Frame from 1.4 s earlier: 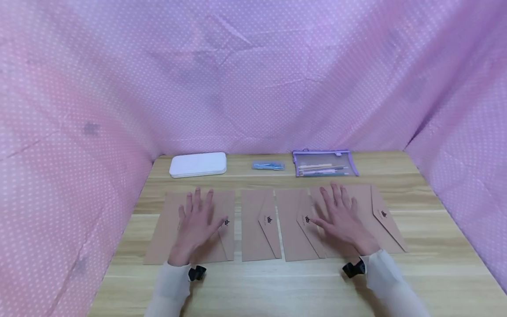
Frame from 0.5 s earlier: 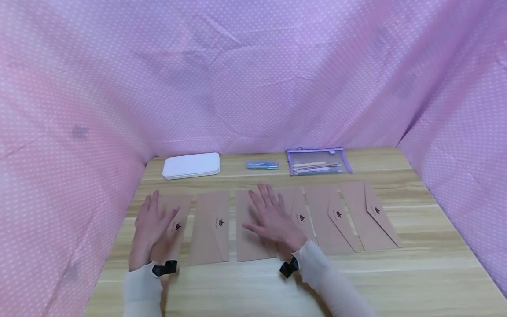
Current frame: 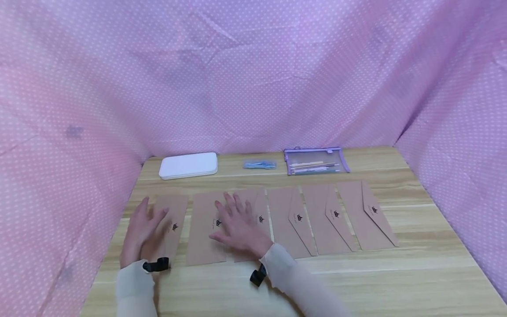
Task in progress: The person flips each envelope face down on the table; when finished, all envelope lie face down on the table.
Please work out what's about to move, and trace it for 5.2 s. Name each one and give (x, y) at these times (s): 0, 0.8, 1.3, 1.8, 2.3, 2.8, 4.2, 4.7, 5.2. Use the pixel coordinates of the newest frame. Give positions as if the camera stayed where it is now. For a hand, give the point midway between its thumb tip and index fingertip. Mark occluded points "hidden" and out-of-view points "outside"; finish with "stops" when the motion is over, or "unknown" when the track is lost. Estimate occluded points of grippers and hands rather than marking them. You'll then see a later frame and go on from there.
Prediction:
left hand: (151, 204) (149, 206) (151, 209) (148, 208) (148, 209) (150, 212) (139, 220) unknown
right hand: (210, 219) (176, 245) (169, 246) (166, 251) (165, 252) (165, 252) (164, 253) (165, 251) (163, 247)

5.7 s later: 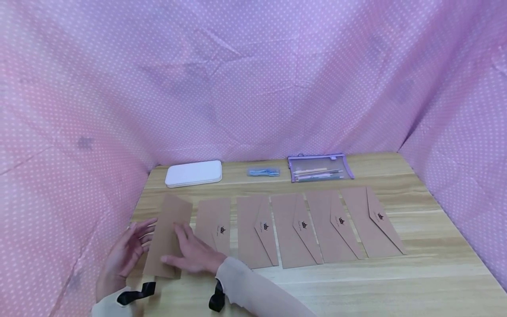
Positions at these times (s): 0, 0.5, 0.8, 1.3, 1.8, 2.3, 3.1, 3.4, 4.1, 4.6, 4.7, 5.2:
brown kraft envelope: (169, 235) (173, 234) (176, 233) (182, 231) (189, 232) (198, 232) (194, 226) (193, 225) (187, 223) (179, 225) (176, 226) (172, 232)
left hand: (141, 224) (147, 224) (153, 225) (165, 229) (173, 232) (174, 236) (171, 248) (173, 251) (168, 248) (155, 251) (152, 252) (144, 254)
right hand: (162, 242) (159, 238) (158, 238) (162, 234) (174, 230) (189, 228) (191, 219) (190, 220) (192, 227) (193, 244) (190, 247) (181, 256)

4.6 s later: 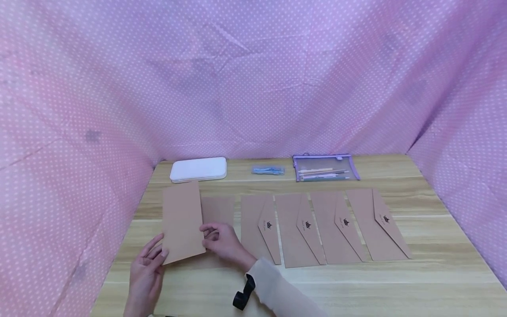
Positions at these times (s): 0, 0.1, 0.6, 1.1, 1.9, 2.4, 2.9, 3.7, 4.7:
brown kraft envelope: (183, 221) (180, 222) (176, 227) stops
left hand: (159, 245) (156, 246) (147, 248) (147, 245) (143, 247) (144, 242) (175, 235) (195, 236) (177, 235)
right hand: (196, 240) (194, 243) (184, 252) (180, 254) (181, 252) (194, 238) (213, 232) (216, 248) (217, 249)

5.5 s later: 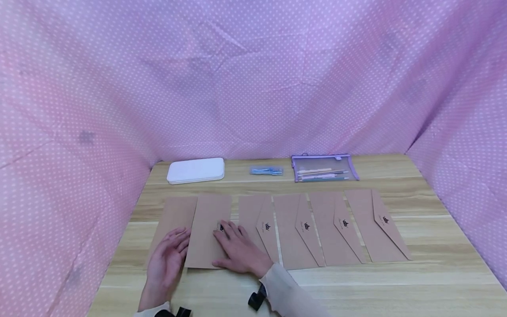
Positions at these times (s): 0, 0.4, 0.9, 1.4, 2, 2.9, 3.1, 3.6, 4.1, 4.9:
brown kraft envelope: (210, 231) (210, 229) (214, 227) (218, 225) (223, 225) (235, 228) (236, 228) (237, 226) (234, 224) (228, 222)
left hand: (174, 235) (174, 234) (180, 232) (180, 229) (193, 234) (207, 240) (211, 243) (208, 246) (216, 253) (212, 253)
right hand: (209, 249) (205, 243) (202, 237) (202, 234) (206, 231) (230, 224) (234, 224) (239, 223) (236, 219) (235, 230)

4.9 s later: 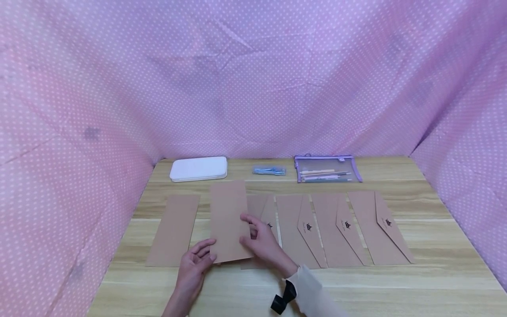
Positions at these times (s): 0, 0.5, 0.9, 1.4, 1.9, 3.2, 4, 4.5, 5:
brown kraft envelope: (231, 221) (229, 223) (222, 225) (215, 228) stops
left hand: (214, 251) (209, 253) (199, 250) (190, 248) (185, 244) (186, 236) (217, 236) (230, 240) (231, 241)
right hand: (238, 229) (240, 240) (233, 241) (224, 243) (220, 247) (228, 239) (268, 229) (270, 238) (267, 247)

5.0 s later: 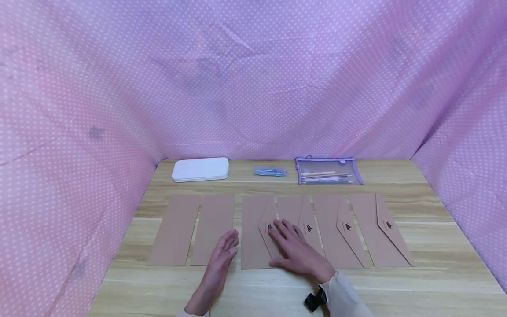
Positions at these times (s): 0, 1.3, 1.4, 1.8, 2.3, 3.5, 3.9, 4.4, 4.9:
left hand: (232, 241) (228, 240) (227, 239) (225, 238) (223, 236) (244, 241) (244, 243) (248, 247) (248, 252)
right hand: (267, 248) (265, 251) (264, 251) (258, 242) (251, 233) (251, 224) (260, 221) (265, 219) (270, 222)

